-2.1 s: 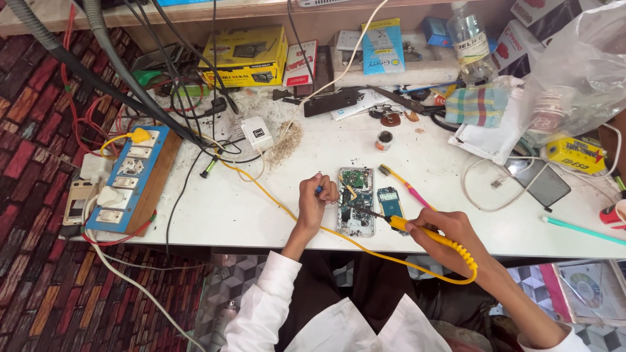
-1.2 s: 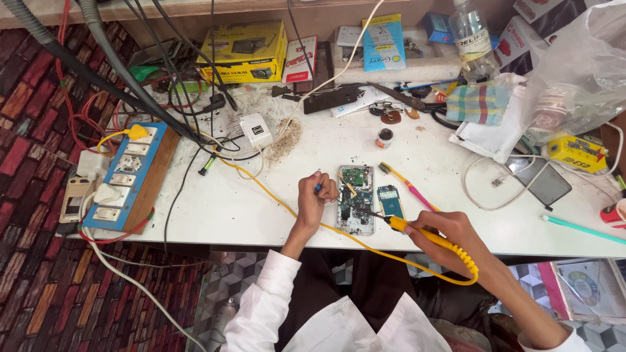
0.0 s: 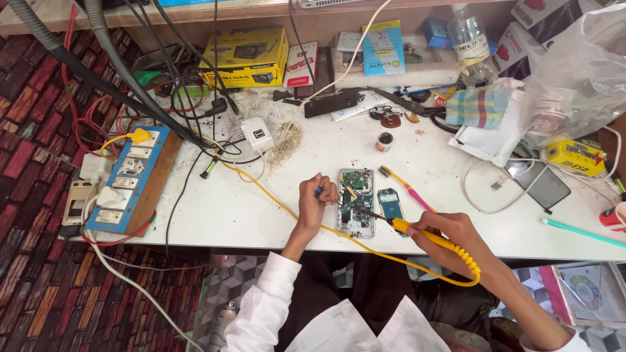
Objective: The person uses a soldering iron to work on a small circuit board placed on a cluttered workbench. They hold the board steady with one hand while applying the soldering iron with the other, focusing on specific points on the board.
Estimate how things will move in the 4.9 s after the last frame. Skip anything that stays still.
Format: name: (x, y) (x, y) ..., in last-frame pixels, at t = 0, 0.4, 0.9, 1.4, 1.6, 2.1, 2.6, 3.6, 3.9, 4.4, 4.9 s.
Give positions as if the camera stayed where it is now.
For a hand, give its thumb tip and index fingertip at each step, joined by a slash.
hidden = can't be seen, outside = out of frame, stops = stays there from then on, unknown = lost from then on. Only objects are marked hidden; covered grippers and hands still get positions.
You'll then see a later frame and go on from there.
yellow soldering iron: (404, 226) (404, 226) (403, 228) (421, 215) (420, 218) stops
right hand: (413, 234)/(417, 232) (413, 234)/(417, 233) (412, 235)/(414, 233) (431, 220)/(440, 221) (429, 224)/(440, 224) stops

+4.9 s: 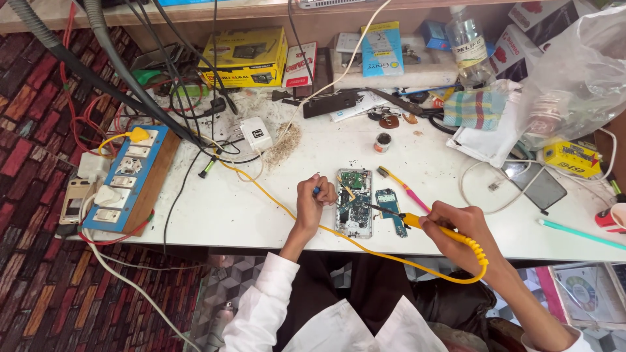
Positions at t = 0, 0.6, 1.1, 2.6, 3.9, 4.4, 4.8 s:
yellow soldering iron: (416, 221) (415, 220) (401, 227) stops
right hand: (423, 221)/(435, 228) (423, 221)/(433, 228) (409, 230)/(416, 231) stops

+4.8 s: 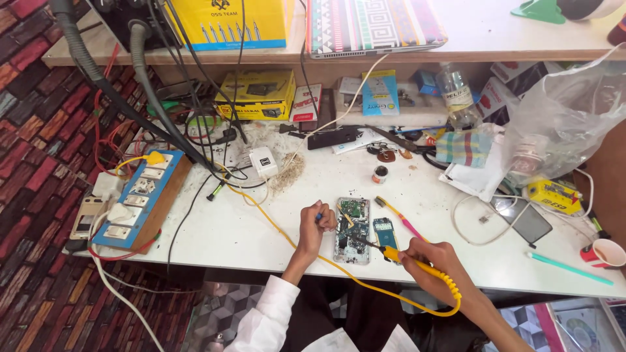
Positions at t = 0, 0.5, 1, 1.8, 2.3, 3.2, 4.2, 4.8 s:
right hand: (402, 258)/(413, 262) (400, 255)/(412, 259) (400, 259)/(409, 260) (397, 256)/(405, 260) (398, 255)/(408, 260) (395, 259)/(405, 263) stops

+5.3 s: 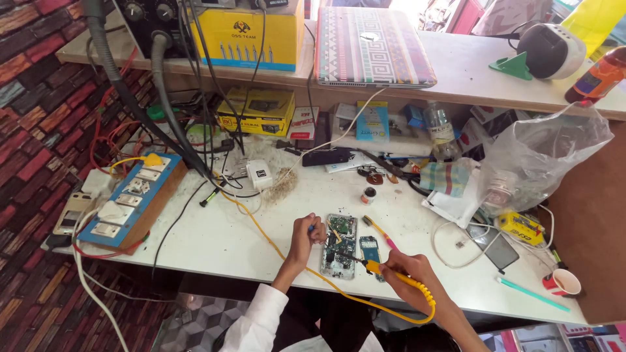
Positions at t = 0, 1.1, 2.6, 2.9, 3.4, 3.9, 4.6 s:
yellow soldering iron: (376, 267) (375, 270) (420, 242) (383, 268) (373, 272) stops
right hand: (383, 270)/(392, 274) (382, 273)/(391, 276) (426, 256)/(434, 257) (388, 273)/(395, 277) (379, 278)/(387, 282) stops

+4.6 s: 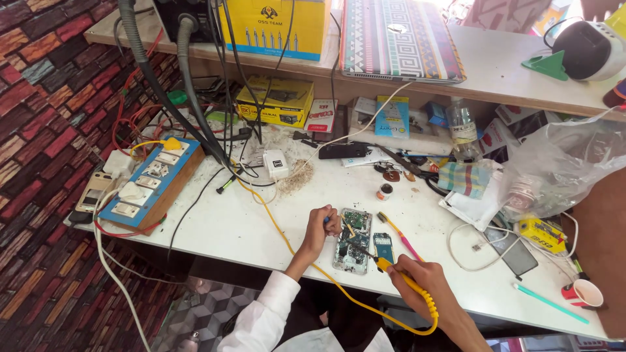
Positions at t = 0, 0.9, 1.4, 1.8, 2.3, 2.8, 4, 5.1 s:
yellow soldering iron: (386, 265) (386, 265) (387, 264) (391, 261) (397, 258) (400, 255) (397, 255) (391, 260)
right hand: (390, 270)/(399, 276) (389, 269)/(400, 274) (392, 268)/(400, 272) (396, 267)/(403, 269) (401, 262)/(409, 265) (404, 260)/(410, 262) (401, 260)/(407, 261) (396, 266)/(404, 268)

